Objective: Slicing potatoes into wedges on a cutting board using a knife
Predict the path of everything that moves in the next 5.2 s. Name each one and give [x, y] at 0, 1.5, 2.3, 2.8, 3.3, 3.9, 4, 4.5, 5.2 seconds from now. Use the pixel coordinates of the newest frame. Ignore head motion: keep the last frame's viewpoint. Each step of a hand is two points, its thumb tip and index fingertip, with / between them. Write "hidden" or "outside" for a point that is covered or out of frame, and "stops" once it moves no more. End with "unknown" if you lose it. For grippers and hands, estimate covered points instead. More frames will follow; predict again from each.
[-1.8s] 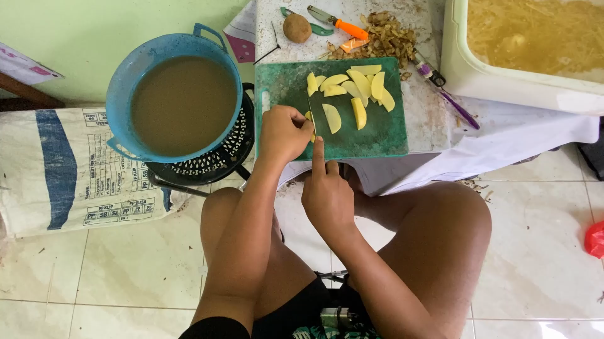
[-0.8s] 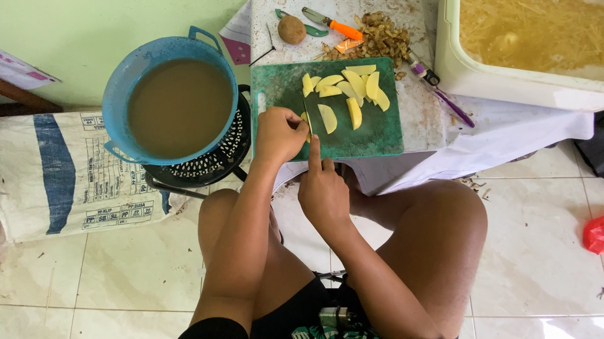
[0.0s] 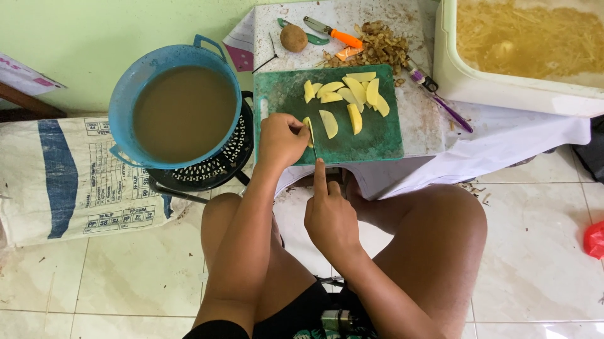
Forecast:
black-handled kitchen knife: [314, 151] [316, 157] [316, 153] [339, 155] [357, 168] [348, 153] [348, 154] [341, 150] [316, 150]
thin potato slice: hidden hidden hidden [330, 121] [338, 132] [335, 117] [334, 117] [335, 123] [334, 123]
left hand: [302, 131]/[303, 130] [302, 131]/[301, 129] [302, 132]/[302, 130] [302, 132]/[302, 131] [303, 133]/[303, 130] [302, 132]/[308, 128] [302, 130]/[309, 125] [319, 135]/[334, 118] [298, 133]/[298, 129]
right hand: [321, 200]/[322, 162] [323, 211]/[324, 169] [321, 203]/[324, 164] [349, 185]/[345, 153] [375, 193]/[367, 164] [359, 184]/[354, 153] [360, 186]/[355, 154] [357, 185]/[349, 154] [324, 187]/[321, 154]

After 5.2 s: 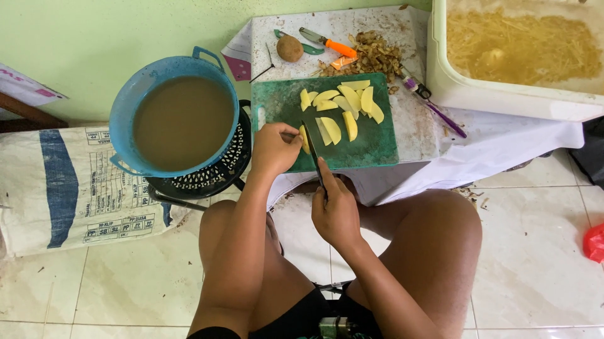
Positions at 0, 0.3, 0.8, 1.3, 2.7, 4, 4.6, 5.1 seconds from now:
black-handled kitchen knife: [314, 155] [313, 155] [312, 152] [312, 154] [310, 155] [311, 161] [306, 139] [310, 163]
right hand: [323, 192]/[320, 160] [323, 192]/[318, 159] [321, 195]/[317, 161] [318, 198]/[315, 163] [318, 202]/[316, 165] [317, 209]/[316, 172] [311, 181]/[313, 148] [318, 211]/[317, 173]

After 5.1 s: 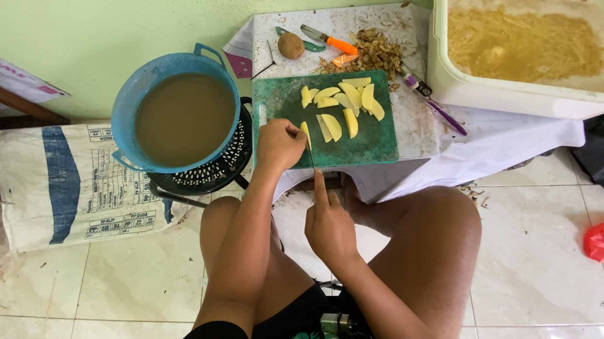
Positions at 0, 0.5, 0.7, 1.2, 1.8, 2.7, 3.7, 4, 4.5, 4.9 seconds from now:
black-handled kitchen knife: [312, 160] [316, 174] [313, 162] [321, 152] [334, 159] [324, 152] [311, 153] [310, 151] [309, 146] [308, 144]
right hand: [320, 208]/[319, 171] [321, 226]/[326, 187] [319, 210]/[319, 174] [325, 193]/[327, 160] [347, 189]/[343, 160] [332, 193]/[331, 159] [316, 199]/[316, 162] [315, 199]/[316, 161] [315, 194]/[317, 156] [313, 189]/[316, 153]

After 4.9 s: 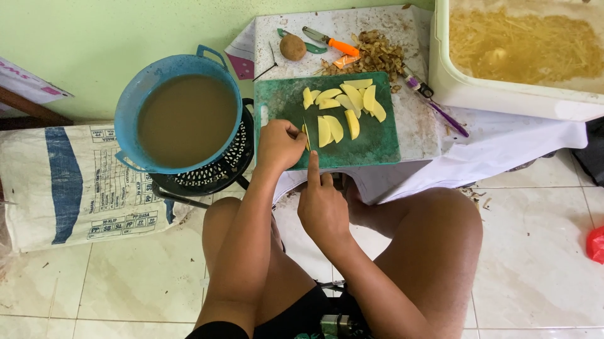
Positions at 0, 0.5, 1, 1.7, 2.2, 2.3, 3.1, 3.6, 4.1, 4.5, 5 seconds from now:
black-handled kitchen knife: [309, 145] [311, 153] [309, 145] [310, 154] [308, 139] [308, 138] [314, 174] [320, 153] [335, 158] [343, 155] [348, 154]
thin potato slice: hidden hidden hidden hidden hidden hidden hidden [317, 135] [321, 133] [329, 127] [333, 124]
right hand: [313, 191]/[317, 154] [317, 200]/[319, 164] [312, 191]/[317, 154] [316, 202]/[318, 166] [311, 182]/[315, 148] [313, 182]/[316, 149] [318, 227]/[325, 187] [327, 197]/[327, 163] [351, 184]/[345, 157] [359, 186]/[354, 158] [361, 182]/[348, 156]

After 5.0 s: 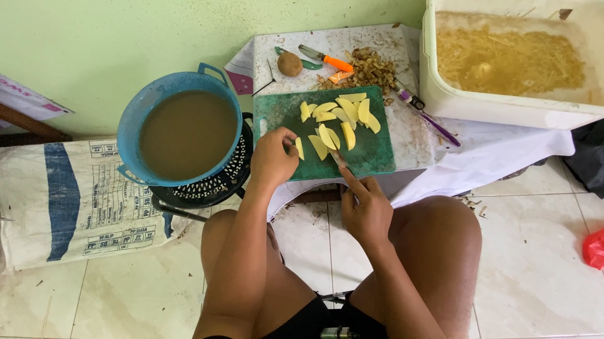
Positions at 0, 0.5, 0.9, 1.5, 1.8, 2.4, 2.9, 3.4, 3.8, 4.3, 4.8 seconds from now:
black-handled kitchen knife: [341, 164] [335, 164] [334, 164] [333, 165] [333, 165] [328, 164] [319, 171] [319, 171] [310, 173] [302, 168] [298, 167]
left hand: [291, 150]/[294, 142] [307, 148]/[309, 141] [315, 149]/[314, 142] [315, 151]/[314, 143] [317, 150]/[314, 143] [279, 147]/[294, 135] [294, 157]/[292, 142] [287, 154]/[301, 158] [280, 150]/[281, 150] [284, 155]/[285, 153] [285, 156]/[283, 152]
right hand: [353, 191]/[340, 166] [350, 192]/[337, 167] [346, 192]/[335, 169] [344, 195]/[332, 170] [343, 195]/[332, 170] [341, 193]/[335, 165] [330, 198]/[326, 172] [330, 199]/[324, 173] [319, 202]/[316, 173] [312, 201]/[307, 173] [309, 204]/[303, 174]

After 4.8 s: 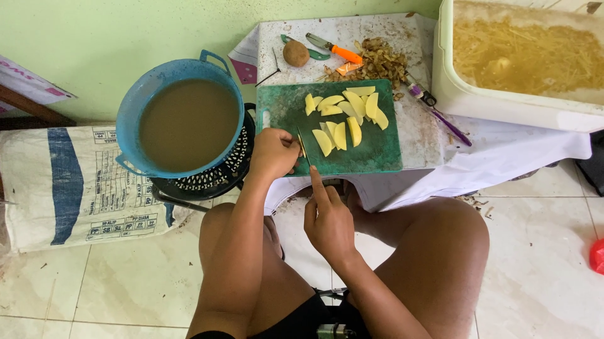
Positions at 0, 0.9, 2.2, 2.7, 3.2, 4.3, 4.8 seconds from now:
black-handled kitchen knife: [308, 160] [308, 162] [305, 156] [310, 160] [310, 165] [316, 177] [320, 180]
left hand: [294, 146]/[292, 142] [292, 147]/[294, 145] [292, 143]/[294, 142] [295, 146]/[298, 146] [297, 148]/[300, 147] [300, 149]/[303, 157] [298, 148]/[295, 156]
right hand: [318, 199]/[313, 167] [319, 202]/[311, 170] [314, 195]/[310, 163] [318, 200]/[314, 169] [319, 207]/[315, 173] [326, 228]/[325, 192] [332, 230]/[331, 194]

